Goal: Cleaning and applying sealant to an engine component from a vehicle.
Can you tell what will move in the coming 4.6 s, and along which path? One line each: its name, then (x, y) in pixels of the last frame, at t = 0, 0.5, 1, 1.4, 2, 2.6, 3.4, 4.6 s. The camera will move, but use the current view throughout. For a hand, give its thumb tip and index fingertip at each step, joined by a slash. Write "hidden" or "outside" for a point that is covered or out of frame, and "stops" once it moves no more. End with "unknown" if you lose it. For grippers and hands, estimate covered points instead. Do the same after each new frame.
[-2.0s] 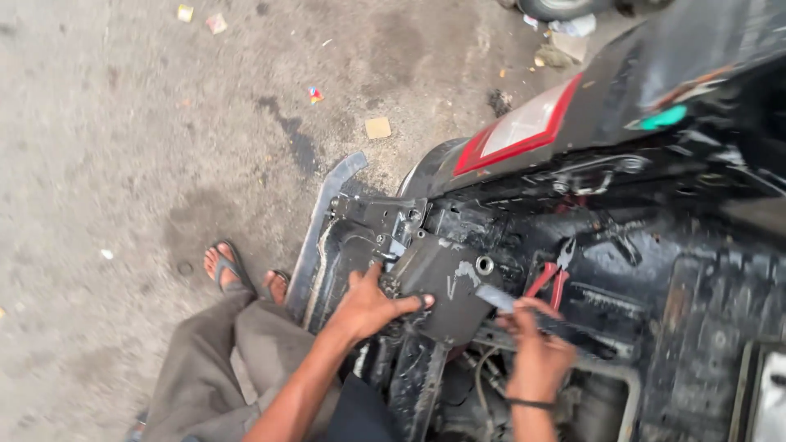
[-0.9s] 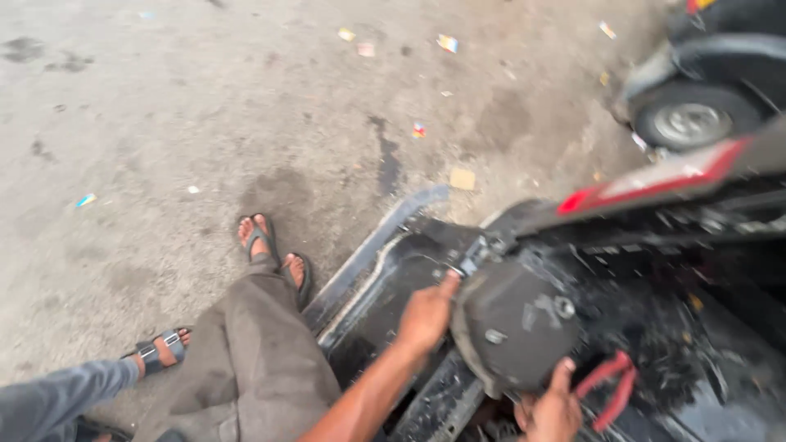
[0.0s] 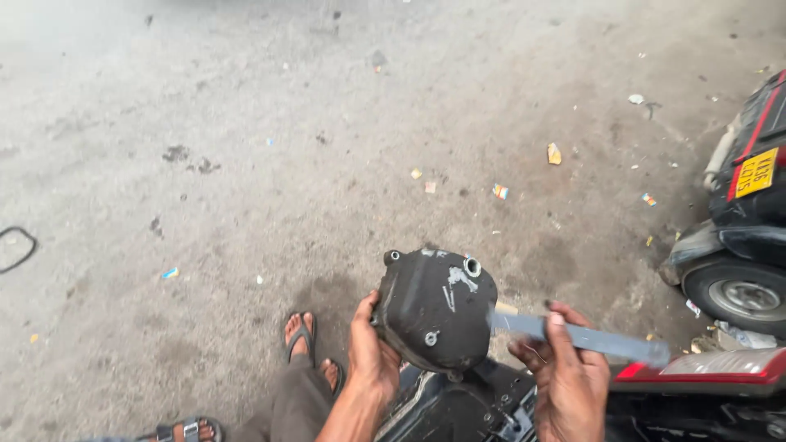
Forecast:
dark metal engine valve cover: (435, 309) (449, 292) (463, 287) (454, 282) (451, 280) (466, 299) (460, 294) (447, 288)
flat metal scraper blade: (580, 338) (586, 304) (595, 300) (616, 308) (623, 334) (584, 324) (579, 330) (606, 331)
left hand: (374, 295)/(395, 289) (379, 278)/(406, 275) (392, 267)/(417, 266) (389, 267)/(412, 264) (386, 270)/(409, 265) (392, 283)/(417, 278) (387, 281)/(414, 280) (381, 285)/(406, 279)
right hand: (571, 319)/(555, 310) (553, 283)/(551, 275) (567, 279)/(563, 270) (570, 290)/(570, 280) (566, 305)/(568, 294) (556, 303)/(558, 292) (550, 309)/(553, 300) (548, 303)/(553, 293)

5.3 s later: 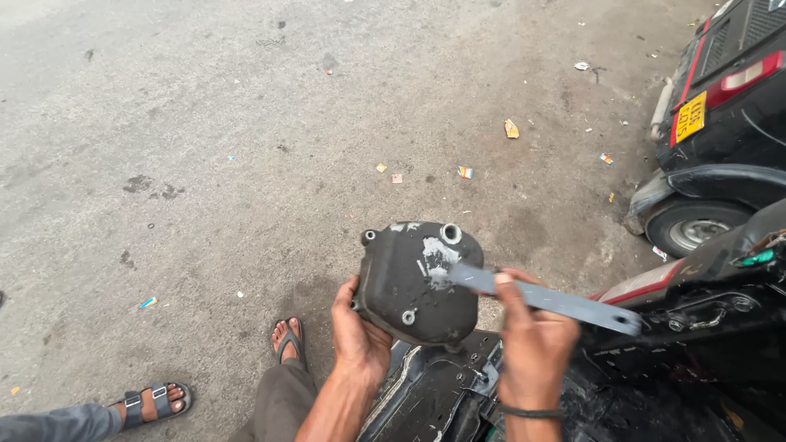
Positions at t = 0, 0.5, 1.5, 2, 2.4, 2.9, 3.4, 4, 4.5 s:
flat metal scraper blade: (545, 298) (546, 279) (554, 289) (575, 278) (531, 224) (531, 223) (516, 228) (540, 211) (539, 212)
left hand: (351, 280)/(377, 273) (357, 280)/(384, 276) (351, 280)/(375, 277) (343, 269)/(368, 264) (341, 262)/(362, 267) (347, 258)/(369, 261) (345, 255)/(367, 257) (351, 254)/(375, 259) (358, 253)/(381, 258)
right hand: (505, 280)/(508, 270) (508, 266)/(512, 255) (509, 267)/(512, 256) (521, 264)/(523, 253) (492, 231)/(497, 229) (483, 238)/(488, 232) (481, 235)/(488, 234) (487, 230)/(489, 234) (487, 232)/(494, 240)

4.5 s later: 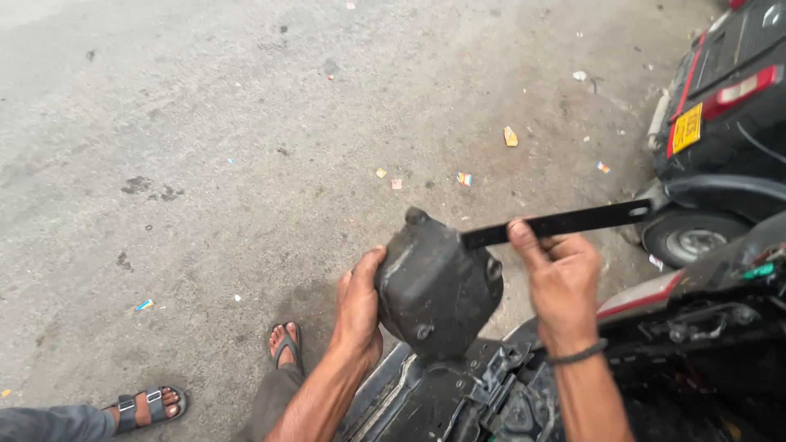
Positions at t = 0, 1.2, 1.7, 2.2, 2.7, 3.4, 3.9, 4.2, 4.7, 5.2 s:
dark metal engine valve cover: (438, 286) (426, 276) (420, 280) (416, 262) (410, 265) (404, 273) (405, 278) (402, 277) (406, 282) (410, 287)
flat metal scraper blade: (556, 223) (541, 216) (500, 206) (517, 219) (519, 308) (467, 346) (486, 295) (486, 287) (488, 295) (501, 311)
left hand: (375, 253)/(396, 261) (354, 256)/(382, 256) (349, 264)/(373, 255) (348, 270)/(371, 253) (353, 270)/(375, 260) (350, 282)/(372, 264) (349, 286)/(370, 274) (345, 289)/(370, 275) (347, 290)/(370, 276) (347, 292)/(369, 282)
right hand: (504, 241)/(510, 249) (491, 238)/(496, 233) (465, 222)/(465, 216) (478, 216)/(483, 224) (480, 285)/(484, 268) (451, 306)/(450, 296) (458, 284)/(458, 267) (459, 283)/(457, 269) (451, 282)/(448, 267) (452, 286)/(446, 265)

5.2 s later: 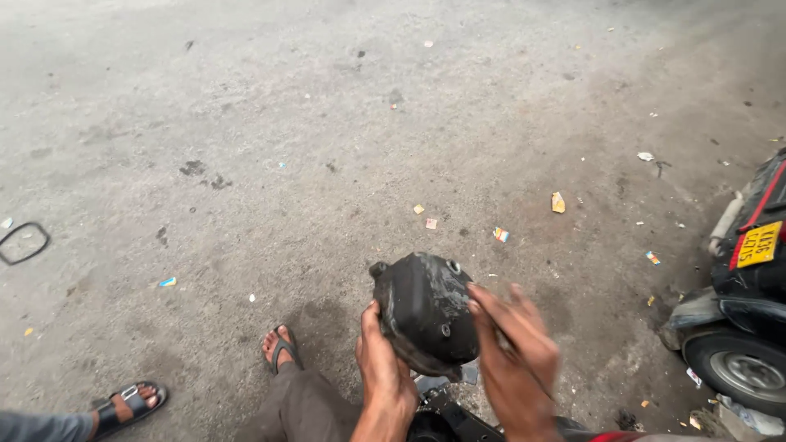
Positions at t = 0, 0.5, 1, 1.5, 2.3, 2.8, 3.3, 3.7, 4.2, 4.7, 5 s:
dark metal engine valve cover: (427, 313) (430, 315) (441, 328) (438, 334) (455, 333) (451, 343) (450, 341) (448, 324) (451, 332) stops
flat metal scraper blade: (511, 346) (482, 359) (489, 358) (520, 334) (582, 245) (530, 273) (522, 273) (568, 244) (545, 251) (539, 263) (566, 260)
left hand: (370, 305)/(390, 301) (370, 309)/(398, 305) (379, 308)/(405, 307) (378, 309)/(406, 308) (378, 309)/(400, 311) (379, 308)/(404, 308) (380, 312)/(405, 314) (377, 317)/(403, 311) (377, 313)/(404, 310) (379, 308)/(405, 306) (380, 318)/(405, 316)
right hand: (468, 315)/(466, 294) (456, 328)/(451, 310) (460, 318)/(457, 294) (474, 309)/(468, 286) (515, 267)/(517, 258) (501, 273)/(503, 270) (500, 280)/(501, 282) (500, 272)/(501, 275) (480, 278)/(482, 276) (488, 283)/(493, 289) (497, 289)/(499, 291)

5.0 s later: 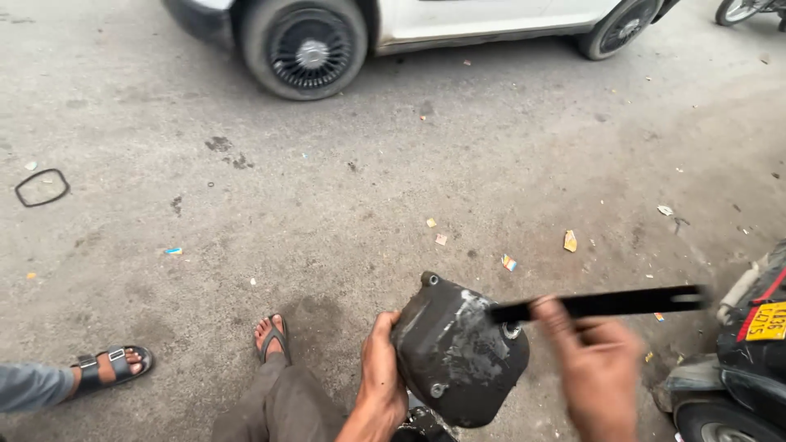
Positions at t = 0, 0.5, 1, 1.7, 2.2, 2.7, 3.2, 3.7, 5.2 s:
dark metal engine valve cover: (461, 351) (458, 361) (445, 353) (454, 353) (456, 349) (455, 351) (450, 353) (444, 345) (441, 347)
flat metal scraper blade: (597, 304) (558, 324) (518, 331) (550, 317) (570, 316) (554, 307) (537, 311) (513, 316) (521, 329)
left hand: (391, 317)/(416, 321) (394, 320)/(417, 323) (387, 308)/(409, 312) (387, 308)/(410, 312) (388, 307)/(410, 313) (387, 309)/(410, 315) (388, 309)/(408, 314) (384, 303)/(408, 305) (382, 305)/(405, 307)
right hand: (522, 316)/(520, 320) (507, 328)/(505, 331) (498, 329)/(497, 331) (506, 321)/(504, 320) (515, 321)/(512, 323) (514, 313)/(512, 315) (502, 313)/(502, 314) (491, 315)/(492, 306) (485, 327)/(487, 322)

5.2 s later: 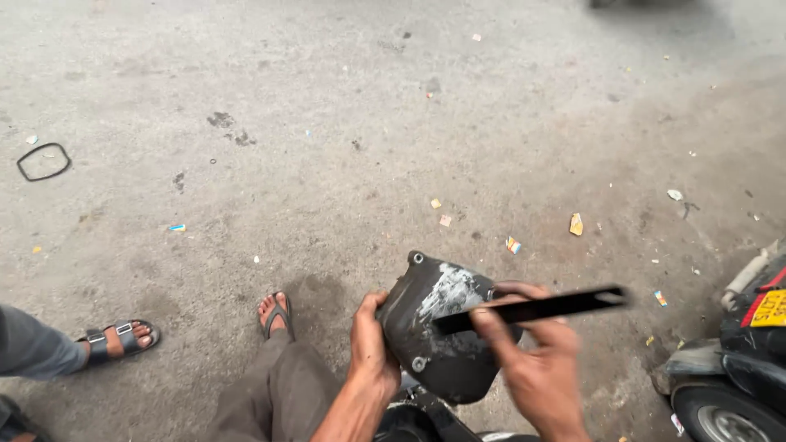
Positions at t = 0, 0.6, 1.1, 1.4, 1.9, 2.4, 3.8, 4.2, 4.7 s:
dark metal engine valve cover: (446, 328) (450, 306) (435, 302) (441, 291) (431, 289) (433, 286) (433, 286) (427, 292) (422, 283)
flat metal scraper blade: (531, 311) (589, 314) (643, 367) (601, 369) (532, 372) (515, 348) (502, 395) (527, 392) (517, 360)
left hand: (383, 287)/(407, 287) (380, 283)/(404, 280) (364, 280)/(390, 276) (372, 279)/(396, 275) (367, 278)/(388, 269) (368, 277)/(391, 270) (362, 276)/(386, 267) stops
right hand: (492, 310)/(493, 304) (517, 315)/(518, 308) (594, 341)/(598, 327) (518, 352)/(526, 330) (510, 339)/(512, 313) (501, 332)/(503, 307) (491, 329)/(490, 310) (503, 329)/(505, 306) (498, 335)/(501, 303)

